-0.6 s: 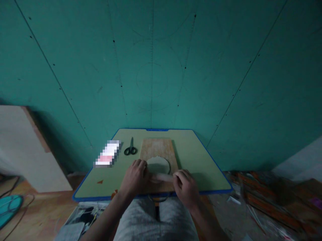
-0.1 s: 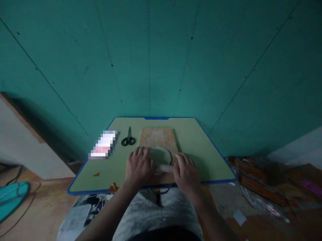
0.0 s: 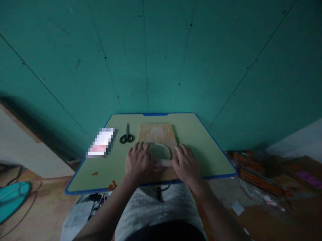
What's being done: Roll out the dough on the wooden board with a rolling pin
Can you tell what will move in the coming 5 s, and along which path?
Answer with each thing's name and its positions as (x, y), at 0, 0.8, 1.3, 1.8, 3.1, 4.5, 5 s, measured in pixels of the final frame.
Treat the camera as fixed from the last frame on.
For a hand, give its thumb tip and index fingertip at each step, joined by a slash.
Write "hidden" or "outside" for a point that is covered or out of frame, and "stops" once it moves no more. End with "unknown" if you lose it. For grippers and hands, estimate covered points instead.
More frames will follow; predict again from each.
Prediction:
wooden rolling pin: (161, 163) (161, 155) (160, 164) (159, 169) (156, 150) (156, 156) (156, 152)
left hand: (150, 153)/(150, 147) (152, 142)/(149, 140) (151, 159)/(147, 148) (152, 171)/(148, 157) (146, 137)/(144, 140) (145, 148)/(142, 153) (147, 141)/(143, 146)
right hand: (176, 157)/(174, 148) (172, 143)/(171, 136) (171, 156)/(169, 151) (167, 165)/(167, 154) (162, 133)/(161, 134) (165, 147)/(166, 151) (164, 141)/(165, 144)

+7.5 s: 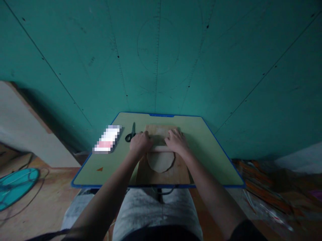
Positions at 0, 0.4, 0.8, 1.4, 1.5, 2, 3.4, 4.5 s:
wooden rolling pin: (160, 149) (160, 154) (161, 161) (162, 168) (162, 165) (163, 160) (178, 166) (176, 168)
left hand: (150, 137)/(147, 137) (150, 146)/(147, 141) (153, 161)/(148, 150) (156, 180)/(151, 163) (156, 175)/(152, 159) (156, 170)/(155, 156) (176, 198)/(191, 182) (167, 162)/(164, 152)
right hand: (167, 138)/(168, 135) (168, 147)/(168, 138) (169, 159)/(168, 148) (173, 176)/(172, 157) (172, 167)/(170, 153) (168, 137)/(164, 139) (177, 145)/(175, 137) (195, 163)/(188, 152)

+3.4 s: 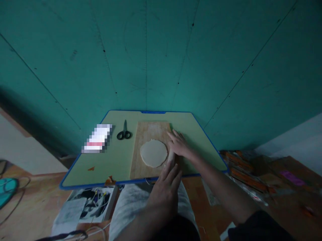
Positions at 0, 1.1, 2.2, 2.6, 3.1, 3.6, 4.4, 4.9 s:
wooden rolling pin: (171, 159) (169, 162) (167, 148) (168, 145) (168, 143) (167, 147) (164, 149) (162, 150)
left hand: (170, 188)/(183, 173) (160, 156)/(157, 147) (159, 130)/(157, 131) (159, 125)/(157, 126) (159, 122)/(158, 124) (161, 124)/(158, 125) (165, 126)/(160, 128) (160, 131)/(156, 132)
right hand: (169, 140)/(167, 132) (186, 155)/(180, 146) (182, 136)/(178, 135) (181, 130)/(179, 132) (178, 126)/(176, 128) (177, 133)/(176, 136) (171, 146)/(170, 145) (169, 149)/(166, 141)

